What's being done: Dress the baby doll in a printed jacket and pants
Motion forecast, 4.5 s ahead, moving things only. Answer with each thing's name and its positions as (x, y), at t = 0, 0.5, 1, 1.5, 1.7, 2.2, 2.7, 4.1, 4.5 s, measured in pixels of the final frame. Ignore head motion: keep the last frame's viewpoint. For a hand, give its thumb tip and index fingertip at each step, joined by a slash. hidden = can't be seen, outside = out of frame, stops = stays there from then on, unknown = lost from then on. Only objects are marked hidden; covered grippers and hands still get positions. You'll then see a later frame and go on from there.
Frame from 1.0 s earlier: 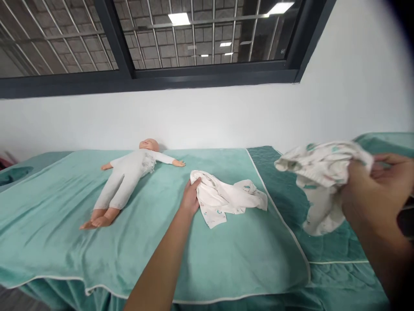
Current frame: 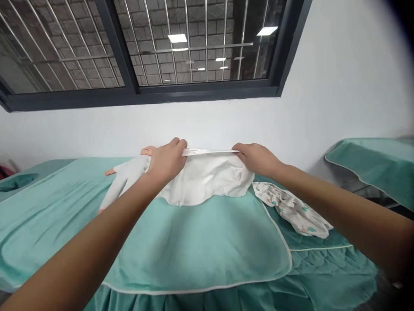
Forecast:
white printed baby jacket: (208, 176) (209, 194) (207, 203) (206, 188) stops
left hand: (180, 155)/(185, 151) (176, 167)/(170, 167) (196, 187)/(193, 183) (198, 178)/(194, 171) (198, 176)/(193, 171) (197, 182)/(191, 176) (197, 189)/(198, 182) (194, 179)/(189, 178) (187, 193)/(190, 188)
right hand: (238, 153)/(233, 152) (236, 162)/(235, 163) (212, 187)/(216, 182) (212, 178)/(215, 169) (212, 177)/(215, 169) (211, 181)/(216, 173) (210, 201)/(212, 189) (216, 202)/(212, 196) (217, 202)/(213, 196)

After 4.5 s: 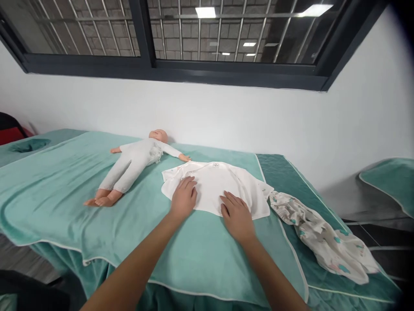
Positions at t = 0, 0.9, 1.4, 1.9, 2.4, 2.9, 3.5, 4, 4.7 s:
left hand: (192, 187)/(196, 182) (160, 168)/(159, 167) (168, 171)/(168, 174) (167, 170)/(167, 173) (168, 170)/(167, 173) (168, 170)/(167, 174) (167, 171)/(167, 174) (178, 179)/(179, 174) (167, 195)/(171, 186)
right hand: (225, 204)/(220, 196) (223, 206)/(220, 198) (257, 193)/(257, 187) (264, 189)/(269, 191) (274, 176)/(278, 177) (272, 173)/(275, 170) (271, 179)/(271, 181) (244, 195)/(243, 189) (219, 217)/(214, 207)

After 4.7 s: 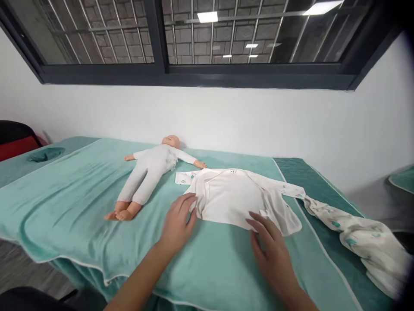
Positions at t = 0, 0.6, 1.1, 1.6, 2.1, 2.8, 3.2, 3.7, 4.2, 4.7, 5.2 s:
baby doll with white cloth body: (156, 161) (156, 162) (196, 165) (241, 184) (242, 179) (245, 182) (248, 180) (251, 182) (250, 181) (259, 182) (259, 182)
white printed baby jacket: (233, 197) (233, 197) (233, 197) (233, 197) (211, 207) (209, 202) (208, 202) (208, 201) (210, 200) (206, 198) (207, 193)
left hand: (193, 207)/(197, 197) (146, 167)/(146, 173) (184, 171)/(190, 171) (233, 190)/(234, 191) (216, 180)/(215, 186) (206, 175)/(203, 175) (196, 174)/(198, 175) (197, 171)/(198, 173) (204, 172)/(204, 174) (203, 173)/(198, 172) (206, 175)/(207, 175)
right hand: (252, 232)/(246, 220) (172, 144)/(180, 147) unknown

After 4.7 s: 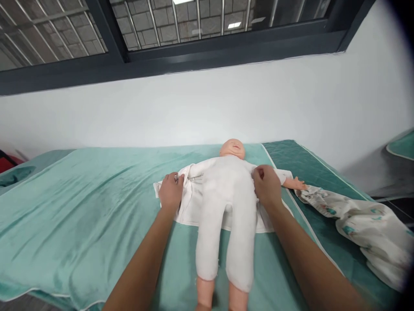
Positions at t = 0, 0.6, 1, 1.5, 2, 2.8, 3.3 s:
white printed baby jacket: (191, 201) (191, 197) (187, 198) (201, 183) (194, 176) (199, 188) (199, 188)
left hand: (182, 175)/(178, 174) (183, 178)/(186, 178) (197, 166)/(193, 168) (225, 168)/(226, 171) (190, 187)/(191, 182) (173, 196)/(171, 180) (167, 189)/(172, 177)
right hand: (256, 167)/(253, 166) (246, 169)/(249, 173) (241, 171)/(247, 169) (235, 176)/(237, 171) stops

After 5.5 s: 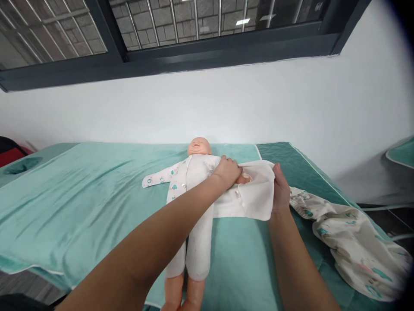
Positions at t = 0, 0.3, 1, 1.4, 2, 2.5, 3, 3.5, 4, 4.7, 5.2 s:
white printed baby jacket: (236, 197) (230, 190) (211, 179) (209, 188) (204, 185) (198, 183) (197, 183) (201, 183) (202, 184) (206, 183) (201, 182)
left hand: (236, 174)/(235, 172) (228, 161)/(230, 160) (205, 153)/(210, 152) (209, 156)/(211, 157) (192, 153)/(197, 150) (174, 189)/(179, 186) (171, 190)/(177, 191) (174, 188)/(177, 186) (177, 189)/(178, 184) stops
right hand: (274, 163)/(251, 161) (239, 180)/(235, 168) (226, 205)/(212, 184) (234, 174)/(232, 180) (223, 182)/(227, 194) (208, 204)/(209, 191) (195, 206)/(193, 206) (228, 223)/(225, 208) (229, 218)/(231, 207) (220, 242)/(218, 241) (214, 227)/(210, 229)

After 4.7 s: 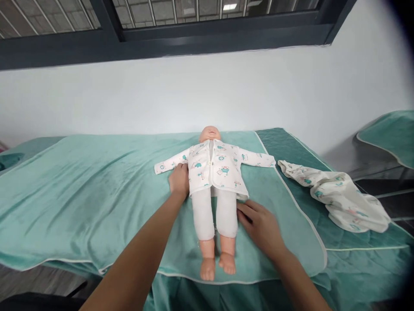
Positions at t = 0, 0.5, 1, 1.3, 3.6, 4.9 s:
white printed baby jacket: (214, 167) (211, 166) (211, 166) (211, 166) (213, 158) (214, 155)
left hand: (189, 172)/(189, 169) (190, 172)/(189, 169) (191, 172)/(189, 169) (189, 171)/(187, 168) (165, 156)/(154, 152) (204, 174)/(199, 166)
right hand: (239, 211)/(236, 211) (230, 201)/(226, 204) (229, 208)/(225, 211) (247, 191)/(245, 188) unknown

